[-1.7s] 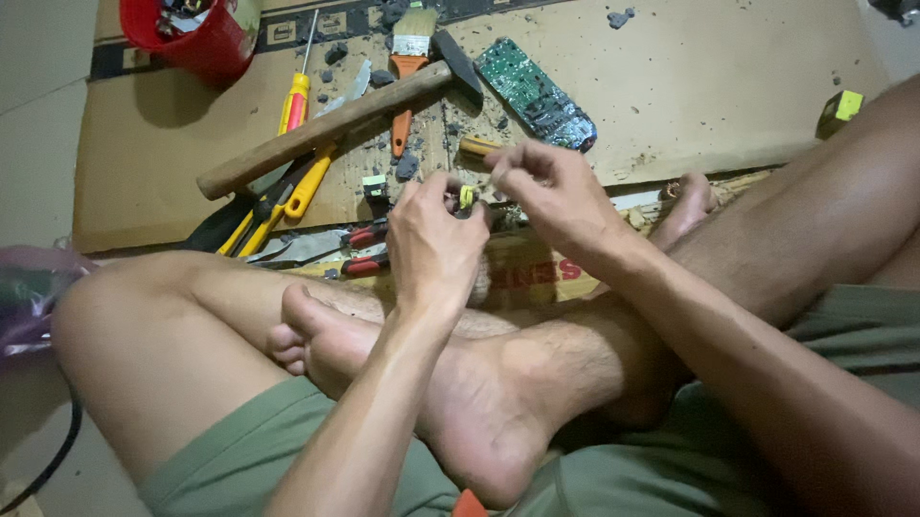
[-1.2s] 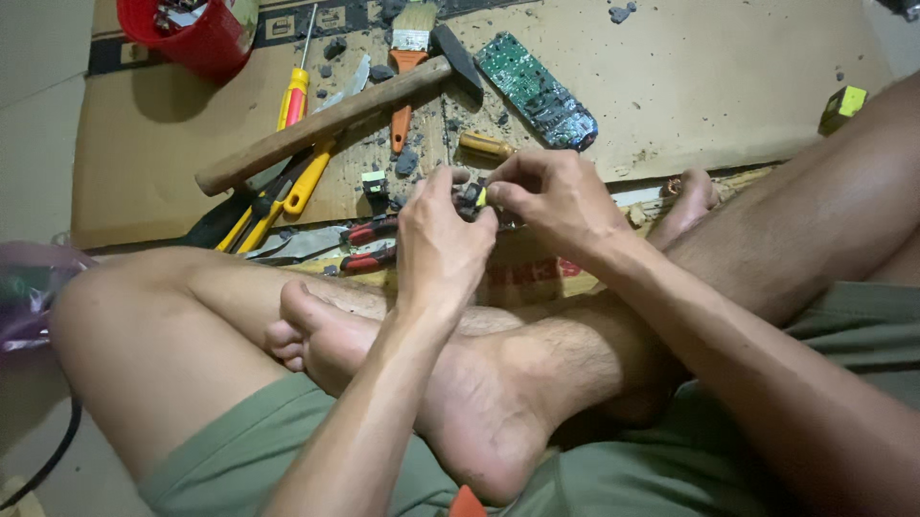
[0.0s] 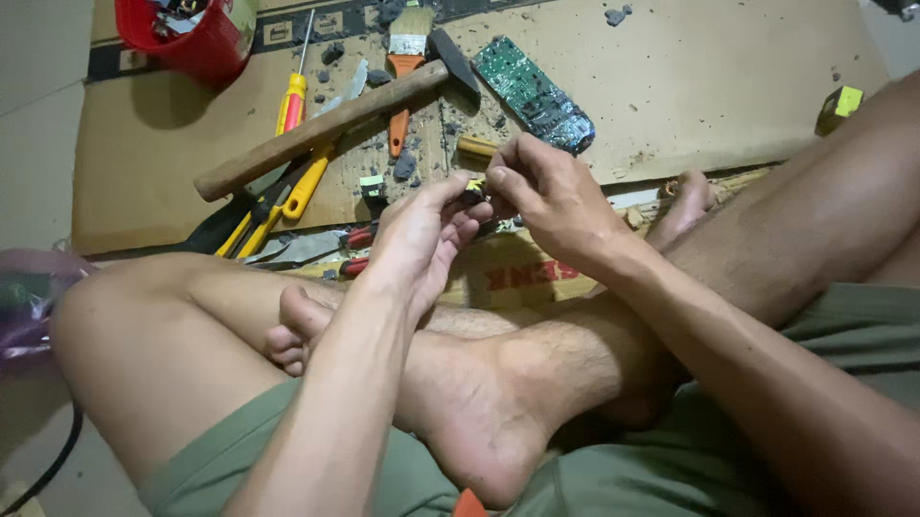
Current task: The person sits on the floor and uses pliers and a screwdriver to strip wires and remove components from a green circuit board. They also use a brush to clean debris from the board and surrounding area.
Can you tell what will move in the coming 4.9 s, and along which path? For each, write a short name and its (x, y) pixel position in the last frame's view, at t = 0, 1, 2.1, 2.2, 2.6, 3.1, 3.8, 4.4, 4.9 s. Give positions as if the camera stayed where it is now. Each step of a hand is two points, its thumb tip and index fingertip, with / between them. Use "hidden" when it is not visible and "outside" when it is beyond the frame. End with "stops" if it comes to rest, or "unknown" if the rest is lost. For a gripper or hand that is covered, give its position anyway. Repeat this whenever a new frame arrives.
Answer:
small transformer coil with yellow tape: (473, 190) (472, 189) (474, 203) (474, 198) (466, 183) (473, 190) (477, 167) (476, 190) (475, 200)
strip of yellow tape: hidden hidden (491, 176) (493, 172) (515, 166) hidden hidden hidden (501, 172)
left hand: (471, 175)/(467, 184) (469, 170)/(473, 165) (473, 197)/(479, 183) (468, 193)/(478, 185) (457, 183)/(469, 187) (462, 185)/(472, 194) (458, 154)/(477, 182) (464, 178)/(472, 191) (475, 173)/(485, 186)
right hand: (497, 171)/(490, 178) (489, 187)/(487, 184) (508, 156)/(499, 167) (514, 156)/(502, 163) (485, 179)/(494, 153) (491, 178)/(487, 182) (497, 166)/(497, 177) (500, 177)/(487, 188) (528, 166)/(513, 173)

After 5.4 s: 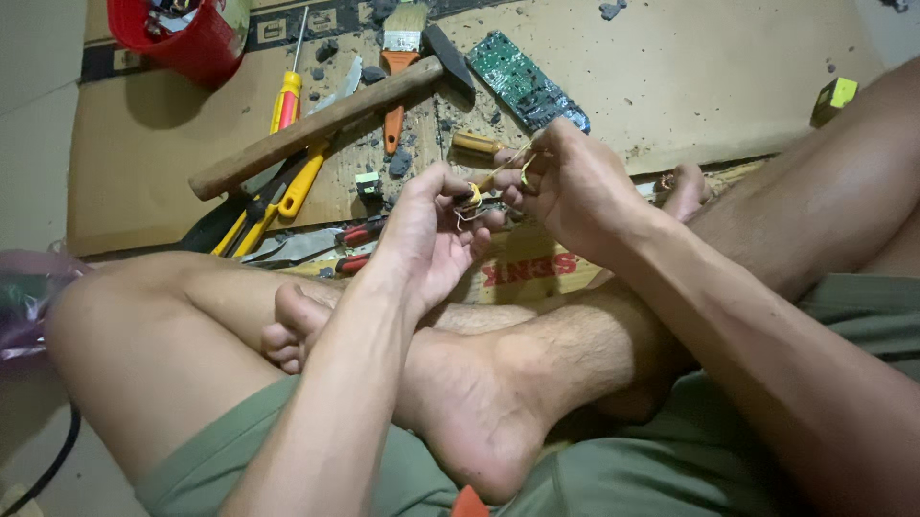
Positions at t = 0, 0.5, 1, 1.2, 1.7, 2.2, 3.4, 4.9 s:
small transformer coil with yellow tape: (469, 197) (475, 197) (459, 181) (463, 180) (461, 170) (478, 172) (484, 188) (489, 178)
strip of yellow tape: (523, 171) (545, 135) (533, 136) hidden hidden hidden hidden hidden
left hand: (469, 182)/(484, 184) (469, 189)/(475, 193) (448, 178)/(480, 171) (449, 179)/(476, 173) (444, 171)/(464, 176) (466, 173)/(478, 185) (484, 176)/(480, 187) (490, 178)/(482, 172)
right hand: (535, 142)/(526, 147) (567, 128)/(563, 122) (558, 146)/(533, 121) (545, 131)/(540, 88) (480, 144)/(479, 143) (491, 156)/(486, 160) (489, 164)/(480, 164) (491, 166)/(482, 170)

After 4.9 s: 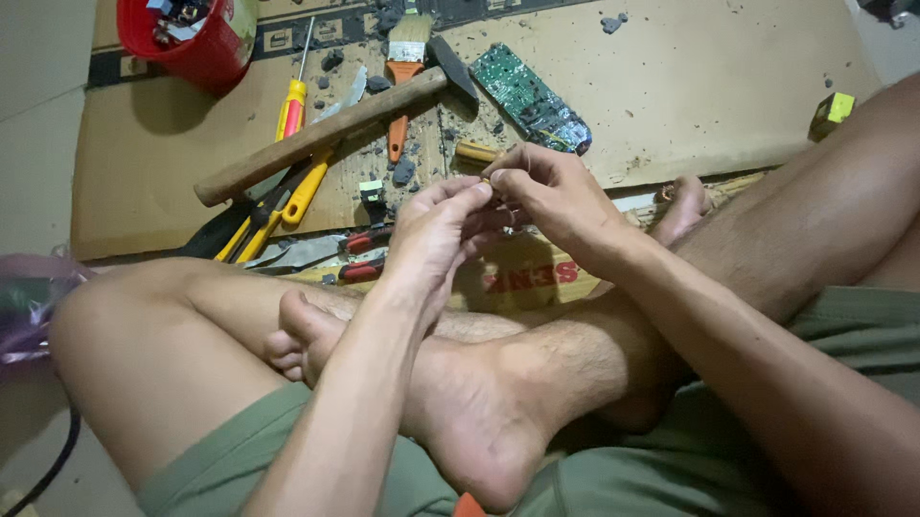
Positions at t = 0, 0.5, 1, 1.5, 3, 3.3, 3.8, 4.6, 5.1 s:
small transformer coil with yellow tape: (493, 187) (517, 171) (520, 161) (510, 171) (506, 166) (505, 173) (501, 175) (502, 174) (501, 166)
yellow-handled knife: (322, 154) (322, 154) (322, 154) (330, 158) (486, 182) (484, 191) (488, 197) (486, 195) (445, 223)
left hand: (494, 187)/(486, 181) (492, 223)/(467, 214) (454, 241)/(451, 237) (344, 204)/(321, 193) (471, 181)/(481, 182) (477, 195)/(476, 160) (490, 211)/(487, 171) (486, 197)/(488, 167) (456, 177)/(463, 166)
right hand: (495, 175)/(486, 178) (522, 158)/(519, 159) (532, 152)/(519, 147) (512, 163)/(507, 166) (515, 148)/(518, 164) (515, 151)/(505, 164) (505, 163)/(499, 175) (506, 165)/(495, 173) (517, 153)/(496, 162)

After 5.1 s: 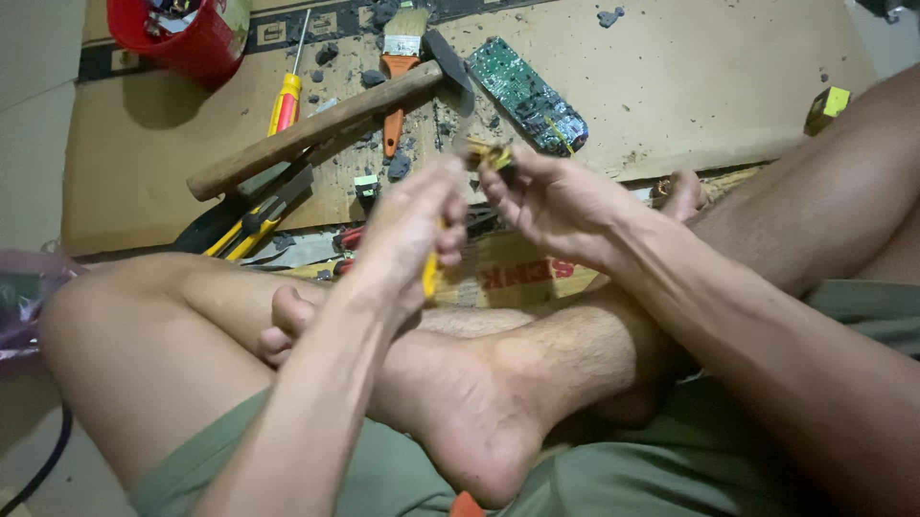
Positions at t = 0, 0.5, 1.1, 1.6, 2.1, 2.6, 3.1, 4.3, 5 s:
small transformer coil with yellow tape: (499, 159) (515, 148) (499, 162) (498, 166) (500, 156) (490, 148) (489, 149) (493, 150) (511, 156)
yellow-handled knife: (443, 215) (468, 212) (492, 186) (487, 182) (460, 209) (463, 202) (465, 202) (479, 181) (487, 189)
left hand: (453, 170)/(460, 159) (479, 171)/(480, 165) (495, 188)/(474, 161) (481, 182)/(477, 156) (469, 162)/(478, 160) (473, 163)/(492, 162) (474, 162)/(482, 155) (494, 176)/(484, 144) (494, 186)/(492, 144)
right hand: (515, 146)/(494, 155) (522, 132)/(523, 141) (509, 157)/(509, 161) (493, 160)/(483, 164) (503, 148)/(500, 150) (504, 133)/(501, 139) (502, 137)/(501, 137) (492, 160)/(496, 133) (516, 131)/(491, 157)

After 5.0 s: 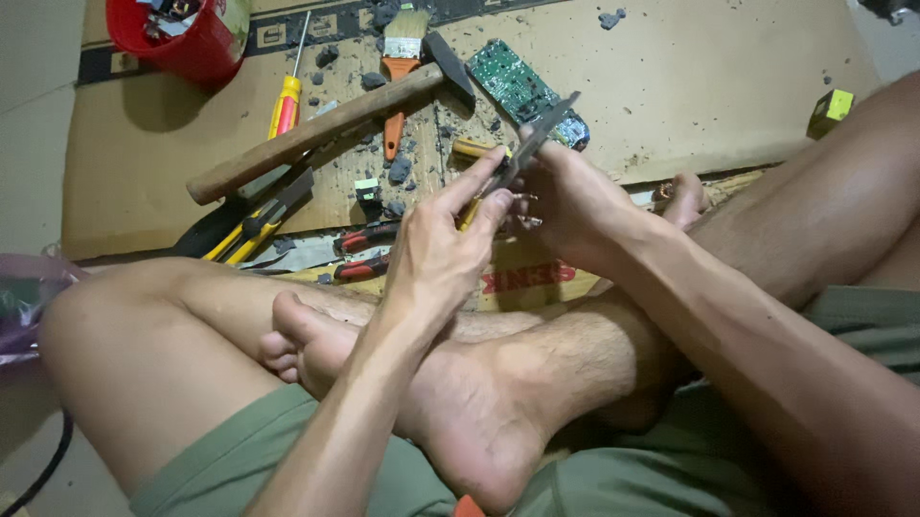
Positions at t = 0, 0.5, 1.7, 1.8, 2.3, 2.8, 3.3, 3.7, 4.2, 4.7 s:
small transformer coil with yellow tape: (509, 162) (517, 166) (523, 177) (524, 181) (499, 165) (497, 165) (498, 167) (521, 167) (534, 154) (537, 148)
yellow-handled knife: (484, 197) (495, 191) (500, 197) (503, 198) (500, 195) (500, 192) (493, 193) (395, 174) (400, 158) (400, 158)
red and black pliers: (371, 251) (371, 251) (371, 251) (371, 251) (371, 251) (371, 251) (371, 251) (371, 251) (434, 233) (427, 202)
left hand: (491, 194)/(490, 151) (500, 195)/(501, 156) (515, 203)/(509, 165) (518, 197)/(512, 160) (509, 199)/(482, 161) (509, 197)/(484, 160) (502, 196)/(485, 166) (419, 190)/(384, 156) (429, 258)/(428, 229) (417, 228)/(413, 235)
right hand: (514, 137)/(489, 163) (512, 141)/(482, 168) (536, 164)/(525, 163) (535, 168)/(525, 161) (516, 172)/(500, 140) (522, 162)/(507, 147) (517, 162)/(503, 156) (531, 156)/(529, 156) (541, 143)/(539, 145) (548, 149)/(538, 148)

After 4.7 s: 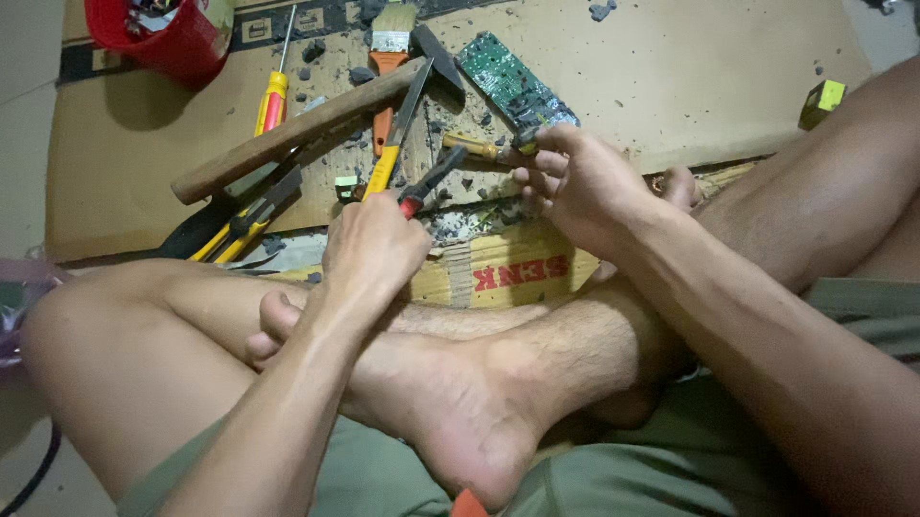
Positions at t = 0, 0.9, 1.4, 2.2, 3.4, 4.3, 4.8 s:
small transformer coil with yellow tape: (526, 141) (497, 162) (542, 118) (808, 5) stops
red and black pliers: (414, 197) (396, 158) (437, 191) (425, 188) (394, 176) stops
green circuit board: (517, 88) (517, 88) (517, 88) (515, 82) (503, 123) (478, 121) (478, 121)
small amber-handled screwdriver: (473, 146) (473, 146) (473, 146) (473, 146) (440, 189) (481, 168) (484, 153)
left hand: (406, 223)/(403, 230) (405, 184)/(412, 160) (436, 234)/(439, 227) (417, 219)/(407, 204) (455, 178)/(459, 201) (477, 191)/(481, 169) (469, 184)/(468, 193)
right hand: (538, 141)/(528, 141) (501, 160)/(505, 163) (561, 119)/(541, 143) (529, 137)/(558, 105) (545, 158)/(549, 161) (530, 169)/(531, 117) (516, 161)/(538, 138)

